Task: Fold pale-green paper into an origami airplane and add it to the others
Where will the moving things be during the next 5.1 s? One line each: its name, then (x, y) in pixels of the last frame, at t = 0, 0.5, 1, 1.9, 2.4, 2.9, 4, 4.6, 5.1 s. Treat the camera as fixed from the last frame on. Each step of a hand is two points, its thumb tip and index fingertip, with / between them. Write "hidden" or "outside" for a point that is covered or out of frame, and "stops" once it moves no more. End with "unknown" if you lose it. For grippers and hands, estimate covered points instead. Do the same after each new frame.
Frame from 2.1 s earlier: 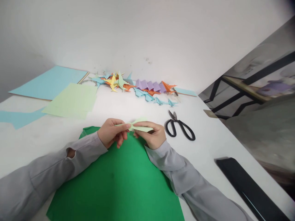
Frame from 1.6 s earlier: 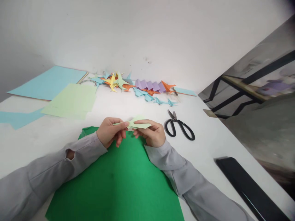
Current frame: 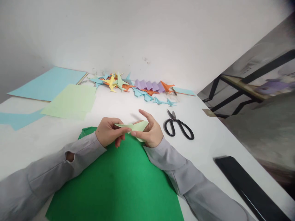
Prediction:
pale-green folded paper airplane: (135, 127) (135, 142) (137, 147) (138, 143) (139, 141) (139, 143) (139, 142) (138, 141) (137, 142)
left hand: (134, 130)/(125, 134) (135, 141)/(125, 141) (136, 136)/(128, 141) (136, 130)/(125, 135) (129, 118)/(127, 133) (135, 130)/(126, 136) (132, 123)/(128, 136) (137, 130)/(128, 137) (138, 135)/(129, 140)
right hand: (132, 134)/(138, 111) (129, 141)/(132, 134) (129, 146)/(130, 144) (130, 142)/(133, 140) (130, 141)/(133, 139) (130, 141)/(133, 140) (130, 141)/(133, 140) (130, 142)/(132, 140) (128, 143)/(132, 143)

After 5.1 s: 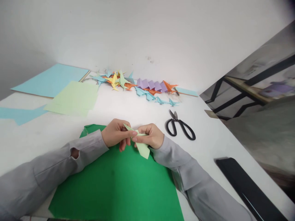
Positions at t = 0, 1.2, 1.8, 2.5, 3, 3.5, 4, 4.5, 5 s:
pale-green folded paper airplane: (139, 141) (137, 135) (136, 132) (135, 122) (138, 126) (139, 128) (138, 123) (138, 124) (142, 135)
left hand: (141, 134)/(131, 138) (139, 131)/(127, 134) (135, 124)/(124, 129) (130, 116)/(121, 124) (137, 127)/(127, 132) (137, 129)/(129, 132) (132, 116)/(127, 125) (129, 115)/(124, 127) (131, 126)/(132, 137)
right hand: (130, 140)/(133, 141) (133, 137)/(135, 140) (134, 135)/(132, 136) (147, 115)/(143, 128) (132, 129)/(132, 125) (132, 129)/(136, 135) (137, 123)/(135, 128) (147, 117)/(143, 125) (133, 136)/(132, 130)

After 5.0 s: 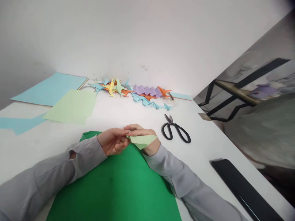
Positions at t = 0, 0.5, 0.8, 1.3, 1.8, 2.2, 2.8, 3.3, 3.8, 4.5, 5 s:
pale-green folded paper airplane: (139, 141) (128, 126) (121, 125) (124, 127) (123, 132) stops
left hand: (129, 132)/(130, 143) (131, 136)/(128, 129) (129, 128)/(125, 127) (128, 129)/(125, 130) (131, 136)/(130, 137) (130, 135)/(130, 138) (131, 134)/(133, 132) (130, 133)/(130, 132) stops
right hand: (130, 142)/(129, 136) (126, 138)/(129, 138) (129, 135)/(129, 131) (130, 133)/(129, 131) (130, 138)/(131, 135) (131, 135)/(129, 132) (133, 135)/(134, 132) (136, 133)/(132, 130) (138, 133)/(132, 130) (138, 133)/(132, 131) (137, 133)/(134, 131)

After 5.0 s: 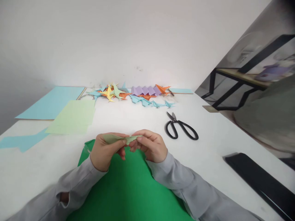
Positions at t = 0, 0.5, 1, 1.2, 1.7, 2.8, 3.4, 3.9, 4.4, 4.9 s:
pale-green folded paper airplane: (122, 139) (125, 144) (119, 158) (121, 154) (126, 150) (127, 149) stops
left hand: (128, 140)/(129, 138) (131, 147)/(135, 145) (127, 147)/(132, 152) (131, 160)/(133, 156) (131, 154)/(130, 152) (128, 150)/(129, 155) (127, 149)/(125, 155) (129, 152)/(123, 156) (130, 154)/(124, 156) (130, 154)/(124, 156)
right hand: (137, 138)/(134, 136) (132, 145)/(133, 143) (134, 153)/(131, 158) (134, 152)/(128, 159) (134, 153)/(128, 148) (128, 151)/(129, 147) (128, 153)/(129, 146) (129, 151)/(129, 149) (131, 152)/(130, 148) (132, 151)/(132, 147)

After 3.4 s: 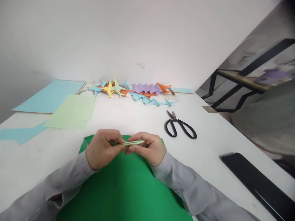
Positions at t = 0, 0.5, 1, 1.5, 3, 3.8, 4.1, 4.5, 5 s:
left hand: (127, 145)/(125, 151) (129, 147)/(123, 151) (130, 150)/(125, 152) (130, 150)/(125, 151) (125, 144)/(124, 150) (128, 145)/(128, 145) (127, 145)/(128, 149) stops

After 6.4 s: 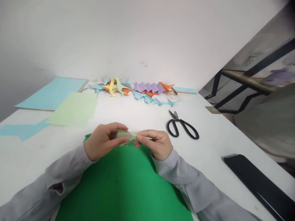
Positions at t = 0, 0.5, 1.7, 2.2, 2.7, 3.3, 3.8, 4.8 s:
left hand: (130, 141)/(130, 133) (128, 140)/(129, 133) (125, 133)/(131, 129) (131, 143)/(131, 132) (132, 146)/(129, 133) (129, 143)/(130, 141) (131, 143)/(131, 140) (133, 143)/(131, 144)
right hand: (136, 137)/(135, 137) (135, 136)/(134, 137) (136, 137)/(135, 137) (135, 137)/(134, 138) (135, 137)/(134, 139) (134, 139)/(133, 140) (133, 140)/(133, 143) (133, 142)/(130, 149)

